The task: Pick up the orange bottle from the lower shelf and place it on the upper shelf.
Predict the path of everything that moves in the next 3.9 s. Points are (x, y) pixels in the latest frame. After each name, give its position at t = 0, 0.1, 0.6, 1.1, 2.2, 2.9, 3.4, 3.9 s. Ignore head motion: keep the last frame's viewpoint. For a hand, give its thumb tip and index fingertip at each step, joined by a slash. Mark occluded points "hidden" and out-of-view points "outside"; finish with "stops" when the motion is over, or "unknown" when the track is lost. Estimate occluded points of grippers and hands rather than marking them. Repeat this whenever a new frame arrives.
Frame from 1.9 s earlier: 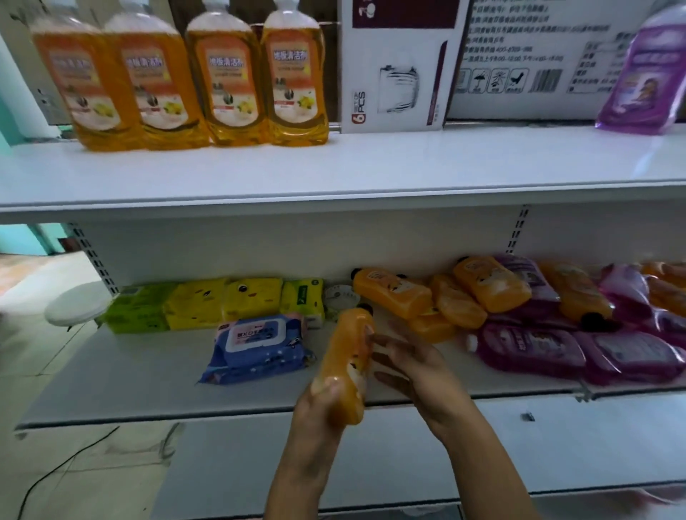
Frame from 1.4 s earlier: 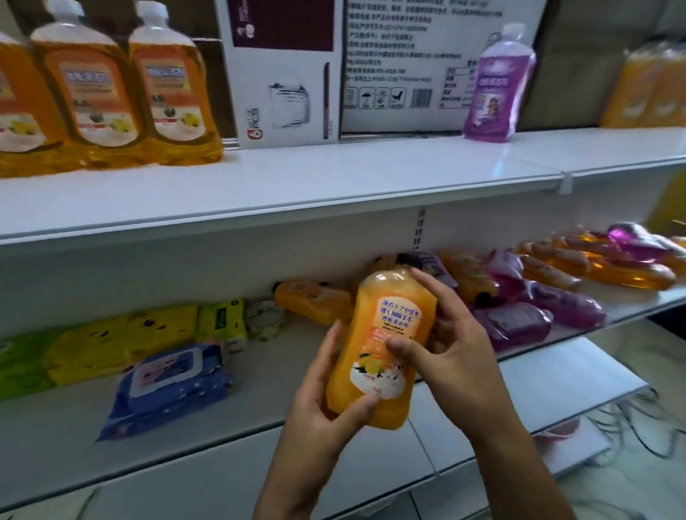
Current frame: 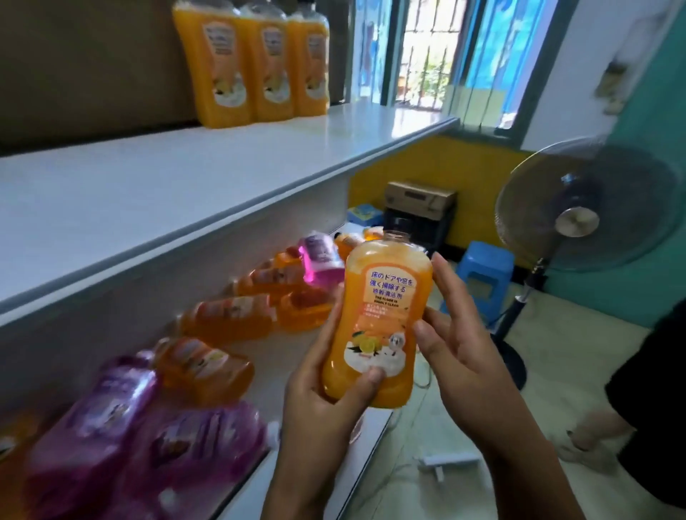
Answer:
orange bottle with black cap: (377, 319) (391, 284) (466, 191) (491, 56) (338, 63) (386, 74) stops
orange bottle with black cap: hidden (359, 251) (359, 251) (359, 251) (359, 251) (359, 251) (361, 252) (376, 280)
left hand: (386, 371)/(341, 302) (398, 328)/(355, 268) (478, 236)/(444, 184) (494, 116)/(468, 39) (417, 116)/(393, 112) (408, 242)/(391, 223) (387, 257)/(356, 241) (401, 291)/(372, 263)
right hand: (418, 319)/(437, 256) (442, 289)/(462, 236) (474, 201)/(504, 145) (478, 93)/outside (344, 77)/(335, 16) (413, 237)/(405, 224) (358, 242)/(351, 235) (375, 274)/(364, 249)

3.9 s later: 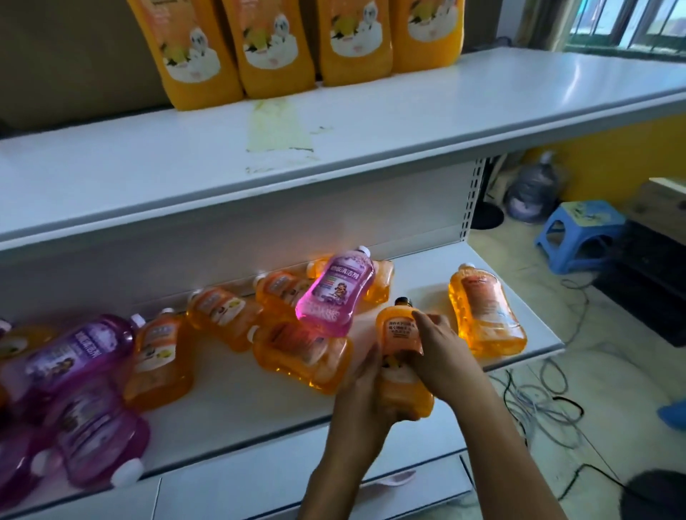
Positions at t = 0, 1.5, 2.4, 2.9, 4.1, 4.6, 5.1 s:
orange bottle with black cap: (403, 359) outside outside outside outside (79, 409) outside
left hand: (419, 403)/(393, 336) outside outside outside outside outside (457, 58)/outside
right hand: (394, 353)/(409, 305) outside outside outside unknown

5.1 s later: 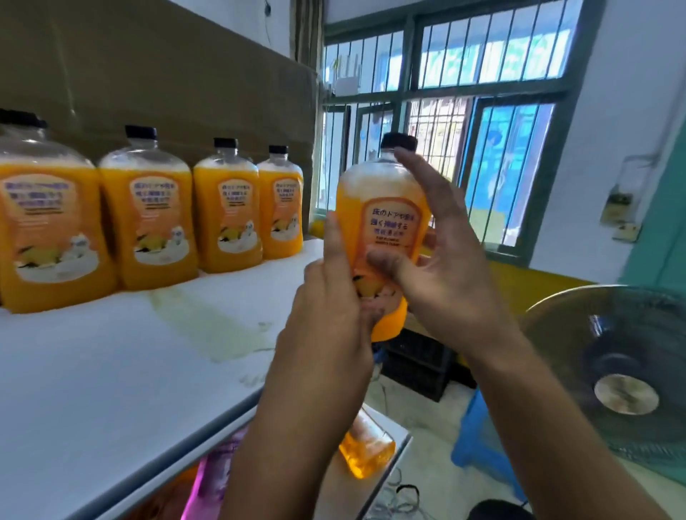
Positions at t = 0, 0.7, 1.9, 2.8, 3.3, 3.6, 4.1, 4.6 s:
orange bottle with black cap: (381, 241) (347, 213) (320, 203) (321, 201) (321, 201) (321, 201) (321, 201) hidden
clear orange bottle with white cap: (364, 442) (364, 442) (364, 442) (359, 427) (354, 430) (357, 416) (338, 438) outside
left hand: (379, 295)/(337, 192) (390, 298)/(362, 299) (361, 299)/(351, 279) (406, 466)/(346, 419) (370, 457)/(335, 419) (365, 441)/(340, 416) (359, 472)/(317, 441) outside
right hand: (364, 250)/(392, 153) (349, 221)/(350, 167) (335, 213)/(336, 165) (346, 424)/(338, 392) (337, 409)/(329, 391) (363, 398)/(348, 362) (334, 417)/(306, 376) outside

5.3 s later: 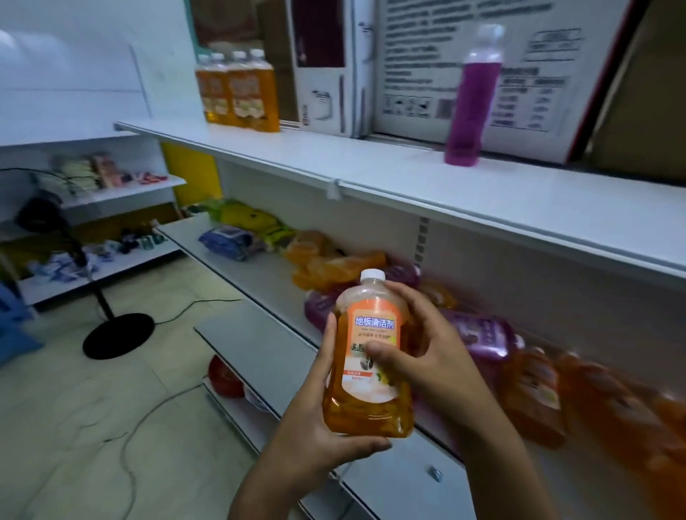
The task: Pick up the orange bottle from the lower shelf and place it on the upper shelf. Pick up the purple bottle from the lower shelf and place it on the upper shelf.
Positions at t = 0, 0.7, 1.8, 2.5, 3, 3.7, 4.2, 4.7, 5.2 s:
clear orange bottle with white cap: (370, 357) (210, 277) (109, 150) (160, 88) (246, 96) (284, 96) (285, 102) stops
left hand: (397, 437)/(335, 317) (224, 315)/(183, 258) (100, 191)/(94, 132) (170, 142)/(161, 67) (193, 138)/(242, 140) (200, 139)/(231, 149) (148, 104)/(160, 84) (257, 232)/(261, 221) (316, 331)/(334, 295)
right hand: (364, 346)/(385, 283) (203, 269)/(214, 231) (105, 172)/(120, 111) (152, 119)/(170, 45) (249, 129)/(248, 59) (285, 124)/(287, 62) (177, 117)/(197, 100) (270, 277)/(285, 267) (333, 314)/(349, 304)

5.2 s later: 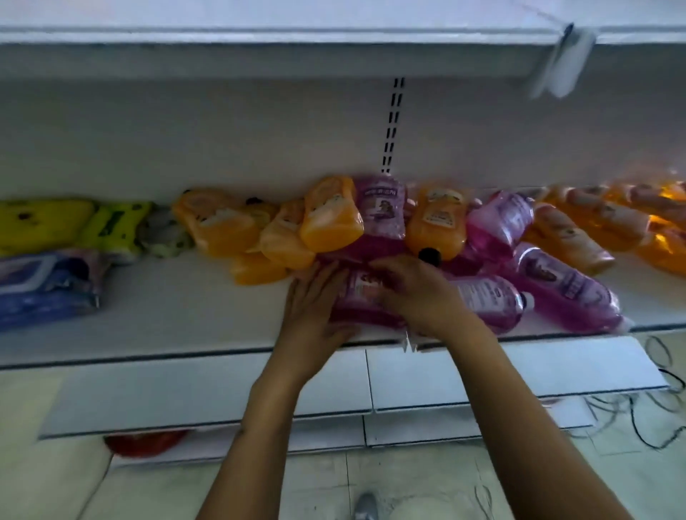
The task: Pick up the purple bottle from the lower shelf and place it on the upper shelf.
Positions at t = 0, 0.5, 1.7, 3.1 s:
purple bottle with white cap: (362, 295) (351, 296) (350, 304) (548, 312)
left hand: (357, 326)/(344, 267) (338, 311)/(327, 265) (351, 296)/(327, 276) (571, 315)/(566, 259)
right hand: (369, 292)/(369, 265) (354, 313)/(360, 267) (368, 338)/(378, 303) (564, 281)/(591, 241)

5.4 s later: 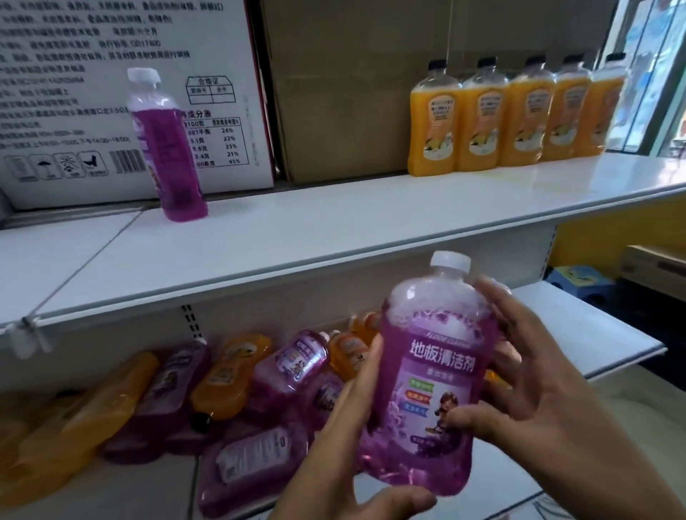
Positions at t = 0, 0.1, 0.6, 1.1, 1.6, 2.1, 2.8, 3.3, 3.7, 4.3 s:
purple bottle with white cap: (429, 377) (429, 352) (336, 180) (243, 159) (234, 150) (234, 146) (228, 146) (220, 145) (233, 146) (225, 142)
purple bottle with white cap: (167, 148) (167, 148) (167, 148) (167, 148) (167, 148) (171, 150) (162, 150) (164, 152) (152, 152) (149, 147)
right hand: (488, 486)/(464, 283) (462, 427)/(488, 255) (356, 257)/(345, 16) (255, 199)/(203, 58) (245, 180)/(209, 81) (247, 174)/(211, 84) (239, 172)/(226, 93) (234, 163)/(214, 89) (256, 162)/(240, 94) (231, 163)/(243, 105)

